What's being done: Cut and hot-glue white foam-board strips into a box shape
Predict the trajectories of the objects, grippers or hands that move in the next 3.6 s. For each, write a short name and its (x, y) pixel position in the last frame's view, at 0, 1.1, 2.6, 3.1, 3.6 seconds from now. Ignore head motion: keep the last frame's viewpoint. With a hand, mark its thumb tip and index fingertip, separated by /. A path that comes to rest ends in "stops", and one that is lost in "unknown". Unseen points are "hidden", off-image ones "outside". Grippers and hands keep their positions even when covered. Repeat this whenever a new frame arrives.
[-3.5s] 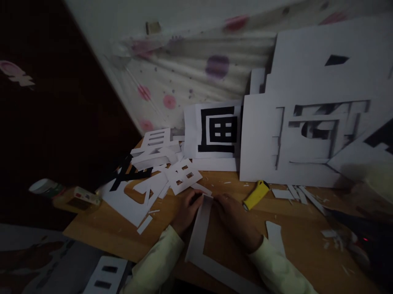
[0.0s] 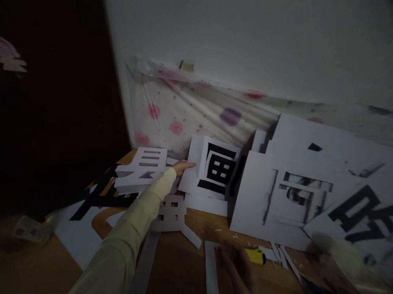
long wide white foam-board strip: hidden (185, 167) hidden outside outside
left hand: (197, 162)/(197, 165) (197, 183)/(200, 177) unknown

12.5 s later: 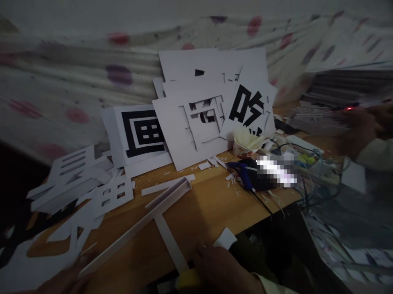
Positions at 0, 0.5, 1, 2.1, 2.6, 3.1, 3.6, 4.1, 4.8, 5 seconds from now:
yellow utility knife: (186, 280) (184, 269) (185, 255) (191, 252) (191, 253) (191, 253) (191, 253) (193, 250) (192, 229) (185, 212)
long wide white foam-board strip: hidden hidden (118, 221) (123, 214) (127, 213) (126, 212) (127, 212) (127, 212) (127, 215) (126, 215)
right hand: (199, 267)/(194, 261) (193, 261)/(191, 255) (196, 269)/(190, 245) (204, 258)/(195, 244) (204, 260)/(197, 244) (203, 254)/(197, 245) (207, 253)/(198, 245) (203, 257)/(197, 244) (191, 235)/(190, 227) (188, 223)/(184, 205)

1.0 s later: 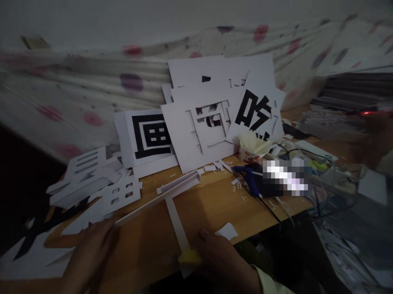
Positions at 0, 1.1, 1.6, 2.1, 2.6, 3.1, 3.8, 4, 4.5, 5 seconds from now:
yellow utility knife: (189, 257) (195, 256) (195, 256) (195, 257) (195, 256) (197, 253) (196, 231) (190, 214) (184, 213) (182, 211)
long wide white foam-board strip: (126, 219) (131, 212) stops
left hand: (109, 229)/(117, 221) (142, 205)/(145, 205) (145, 204)/(147, 204) (145, 204)/(147, 203) (146, 203)/(147, 204) (146, 203)/(147, 203) (148, 205)/(149, 206) stops
right hand: (200, 273)/(194, 248) (208, 263)/(199, 247) (208, 265)/(201, 248) (207, 258)/(201, 249) (211, 257)/(202, 249) (207, 261)/(201, 247) (196, 238)/(194, 230) (193, 225)/(189, 207) (184, 220)/(182, 205) (183, 219)/(179, 204)

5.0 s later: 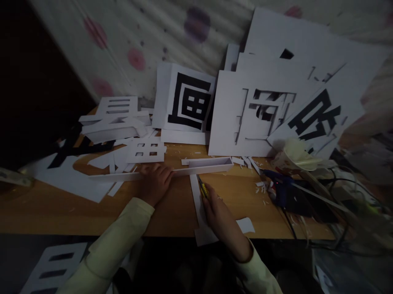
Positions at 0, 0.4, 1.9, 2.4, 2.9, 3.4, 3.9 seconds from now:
U-shaped white foam-board piece with side wall: (198, 203) (198, 203) hidden hidden (212, 210) (220, 215) (220, 215)
yellow utility knife: (204, 190) (205, 190) hidden hidden (222, 205) (214, 150) (218, 156)
long wide white foam-board strip: (158, 173) (158, 174) (211, 98) (176, 115) (160, 121) (190, 164) (185, 166)
narrow white foam-board strip: (198, 161) (198, 161) (198, 161) (198, 161) (198, 161) (198, 161) (209, 163)
left hand: (174, 171)/(174, 171) (174, 172)/(174, 173) (169, 132)/(168, 134) (145, 147)/(141, 147) (149, 150)/(146, 151) (187, 179)/(181, 176) (179, 181)/(177, 172)

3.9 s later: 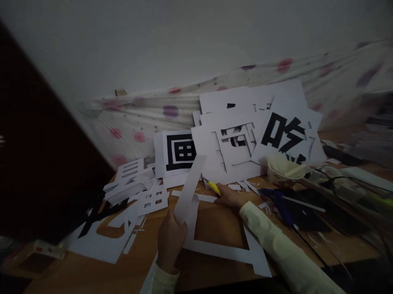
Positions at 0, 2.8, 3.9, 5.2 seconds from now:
yellow utility knife: (214, 188) (267, 184) (252, 195) (208, 211)
long wide white foam-board strip: (183, 206) hidden (207, 235) (207, 235)
narrow white foam-board strip: (201, 198) (221, 155) (203, 171) (79, 254)
right hand: (213, 197)/(214, 192) (246, 190)/(259, 187) (225, 202)/(244, 200) (205, 223)/(208, 214)

